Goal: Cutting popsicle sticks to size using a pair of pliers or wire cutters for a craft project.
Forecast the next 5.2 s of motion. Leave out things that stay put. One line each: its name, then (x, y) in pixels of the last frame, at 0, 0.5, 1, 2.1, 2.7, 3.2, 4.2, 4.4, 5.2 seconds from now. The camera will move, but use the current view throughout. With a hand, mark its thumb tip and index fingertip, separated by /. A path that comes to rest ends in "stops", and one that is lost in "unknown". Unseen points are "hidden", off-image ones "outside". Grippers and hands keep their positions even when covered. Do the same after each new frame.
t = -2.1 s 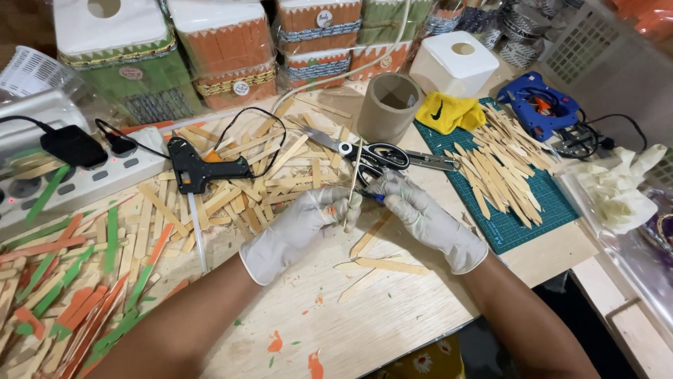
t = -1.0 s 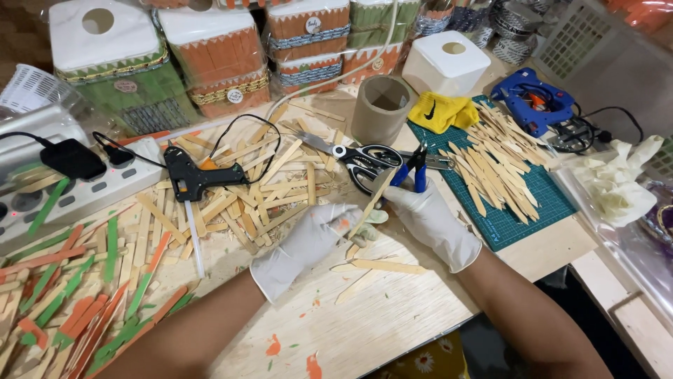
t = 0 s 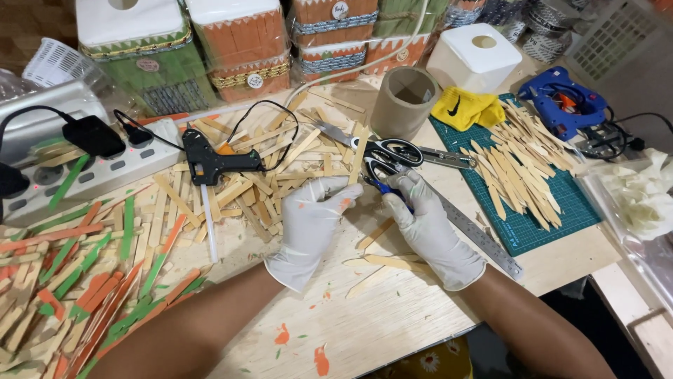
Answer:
blue-handled wire cutters: (386, 191) (385, 190) (386, 196) (435, 153) (407, 170) (389, 193) (388, 198) (398, 194) (411, 178)
pale wooden popsicle stick: (357, 165) (361, 167) (363, 171) (383, 188) (367, 174) (356, 167) (360, 187) (358, 186) (352, 156)
left hand: (359, 193)/(350, 177) (363, 195)/(355, 182) (371, 195)/(370, 196) (373, 220)/(374, 204) (360, 203)/(352, 183) (359, 195)/(353, 188) (372, 203)/(364, 197) (381, 206)/(369, 197) (337, 165)/(330, 158)
right hand: (384, 194)/(383, 186) (383, 193)/(382, 185) (392, 195)/(384, 198) (396, 176)/(400, 172) (407, 180)/(406, 166) (380, 198)/(403, 170) (366, 209)/(371, 187) (368, 205)/(372, 181) (393, 191)/(408, 168)

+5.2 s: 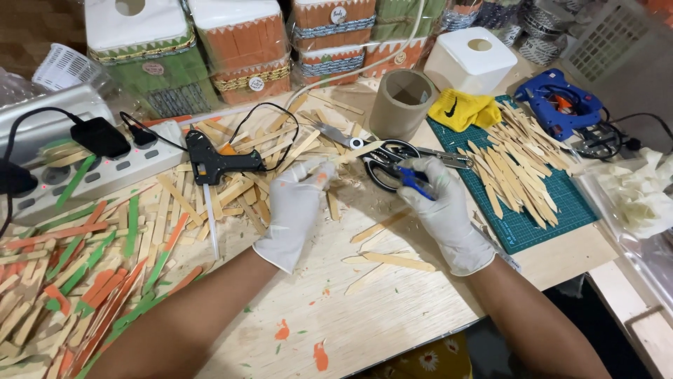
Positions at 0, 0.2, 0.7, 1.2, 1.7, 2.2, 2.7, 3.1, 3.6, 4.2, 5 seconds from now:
blue-handled wire cutters: (408, 177) (380, 192) (386, 185) (387, 186) (388, 186) (388, 186) (390, 187) (390, 185) (389, 187) stops
pale wooden popsicle stick: (350, 156) (357, 156) (366, 172) (365, 172) (365, 172) (369, 176) (369, 180) (367, 174) (366, 177) (368, 179) (368, 183)
left hand: (335, 165)/(329, 159) (338, 169)/(331, 160) (345, 178)/(336, 166) (344, 176)/(335, 166) (348, 179)/(337, 169) (349, 179)/(339, 171) (349, 179)/(343, 170) stops
right hand: (390, 191)/(405, 168) (373, 204)/(380, 186) (378, 194)/(381, 185) (379, 194)/(381, 183) (380, 194)/(382, 182) (384, 198)/(386, 185) (383, 200)/(391, 187) (388, 194)/(394, 179) (385, 198)/(391, 184) (388, 200)/(394, 187) (379, 201)/(388, 181)

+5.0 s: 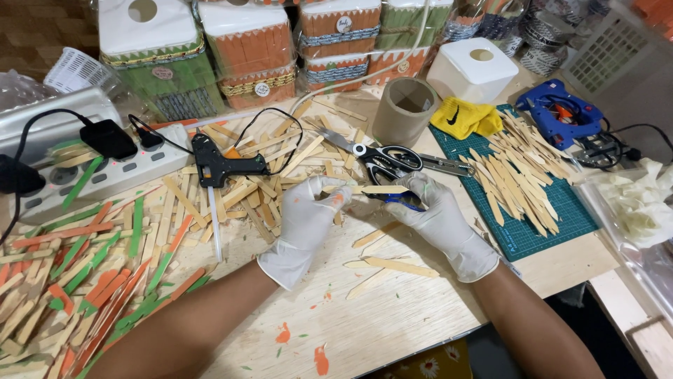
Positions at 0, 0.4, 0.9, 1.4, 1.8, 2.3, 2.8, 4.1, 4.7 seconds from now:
blue-handled wire cutters: (392, 197) (394, 194) (393, 195) (395, 196) (408, 206) (400, 200) (405, 200) (437, 175) (569, 175)
pale wooden popsicle stick: (370, 189) (371, 185) (371, 187) (373, 189) (385, 200) (390, 186) (387, 176) (376, 205) (454, 145)
left hand: (353, 188)/(347, 179) (351, 189)/(345, 179) (354, 189)/(347, 180) (354, 189)/(347, 182) (354, 196)/(362, 198) (365, 202)/(367, 195) (347, 178)/(348, 167) (360, 211)/(358, 199) (336, 183)/(329, 160)
right hand: (381, 207)/(390, 188) (381, 204)/(391, 186) (381, 205)/(388, 184) (388, 206)/(393, 191) (391, 211)/(392, 194) (401, 205)/(393, 200) (402, 194)/(392, 194) (389, 196)/(397, 187) (474, 169)/(489, 160)

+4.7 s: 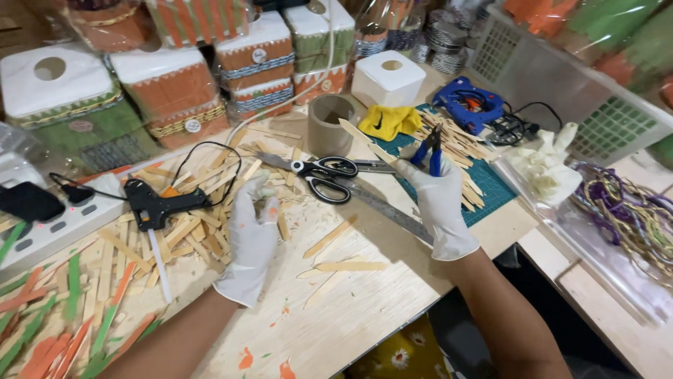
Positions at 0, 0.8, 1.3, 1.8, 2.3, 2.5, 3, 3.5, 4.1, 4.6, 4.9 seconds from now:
blue-handled wire cutters: (431, 151) (511, 168) (381, 199) (370, 184) (357, 200) stops
black and white scissors: (309, 171) (309, 171) (309, 171) (309, 171) (309, 171) (309, 171) (306, 164) (313, 162) (297, 197) (295, 205) (299, 204)
tan wooden popsicle stick: (330, 237) (330, 237) (330, 237) (333, 233) (296, 192) (283, 181) (272, 181) (269, 166) (271, 160) (277, 160) (280, 160)
left hand: (274, 199)/(264, 179) (275, 203)/(271, 185) (303, 212)/(301, 223) (322, 246)/(314, 239) (285, 203)/(283, 203) (274, 201)/(276, 201) (277, 196)/(278, 194) (266, 187)/(266, 182) (267, 188)/(268, 182) (274, 194)/(269, 188) (278, 194)/(270, 187)
right hand: (391, 163)/(401, 152) (481, 172)/(488, 167) (363, 208)/(378, 187) (366, 194)/(373, 173) (353, 201)/(371, 183) (343, 191)/(351, 171) (322, 187)/(331, 173) (293, 206)/(297, 197) (289, 229)/(297, 219) (292, 241)/(299, 232) (296, 243)/(304, 229)

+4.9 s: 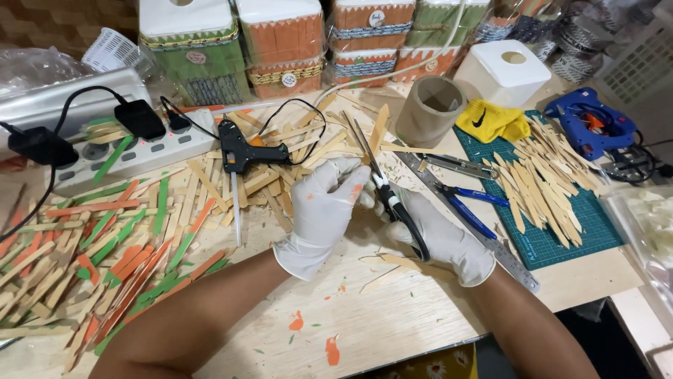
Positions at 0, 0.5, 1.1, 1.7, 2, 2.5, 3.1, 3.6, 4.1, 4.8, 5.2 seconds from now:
left hand: (371, 174)/(364, 165) (377, 177)/(369, 168) (371, 176)/(368, 168) (377, 181)/(372, 175) (373, 178)/(370, 175) (372, 180)/(370, 180) (372, 181)/(369, 179) (366, 170)/(366, 169) (371, 176)/(371, 171) stops
right hand: (373, 229)/(381, 216) (373, 233)/(381, 213) (363, 233)/(368, 202) (366, 233)/(366, 207) (363, 236)/(364, 208) (370, 236)/(375, 204) (367, 227)/(380, 211) (374, 232)/(379, 213) (374, 235)/(371, 220) (377, 222)/(382, 216) (375, 224)/(376, 211)

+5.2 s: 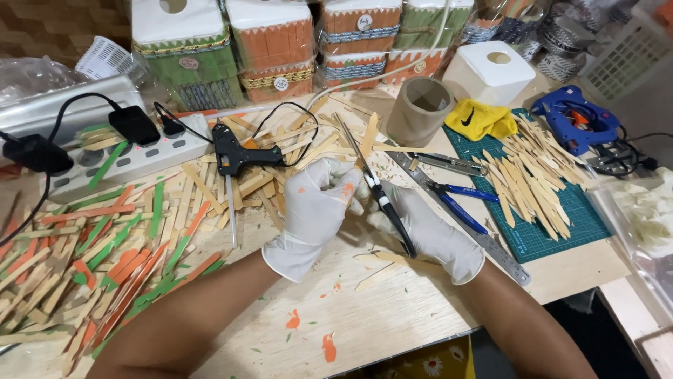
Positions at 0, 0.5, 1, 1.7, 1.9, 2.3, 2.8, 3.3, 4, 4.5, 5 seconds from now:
black and white scissors: (374, 188) (378, 189) (377, 193) (372, 182) (377, 186) (386, 178) (427, 144) (422, 148) (375, 185) stops
tan wooden popsicle stick: (367, 143) (371, 145) (374, 148) (367, 145) (330, 130) (330, 132) (380, 179) (368, 157) (363, 134) stops
left hand: (360, 173)/(361, 173) (361, 180)/(362, 178) (365, 182)/(366, 184) (353, 173)/(355, 173) (327, 153)/(329, 155) (327, 155)/(327, 148) (376, 190)/(368, 174) (359, 178)/(353, 168) (366, 175)/(352, 164) stops
right hand: (366, 221)/(368, 208) (366, 230)/(373, 212) (361, 237)/(357, 208) (354, 225)/(363, 202) (364, 223)/(372, 201) (364, 204)/(378, 217) (391, 165)/(395, 166) (380, 180)/(390, 166) (365, 223)/(365, 207) (363, 221)/(369, 216) (355, 207)/(367, 215)

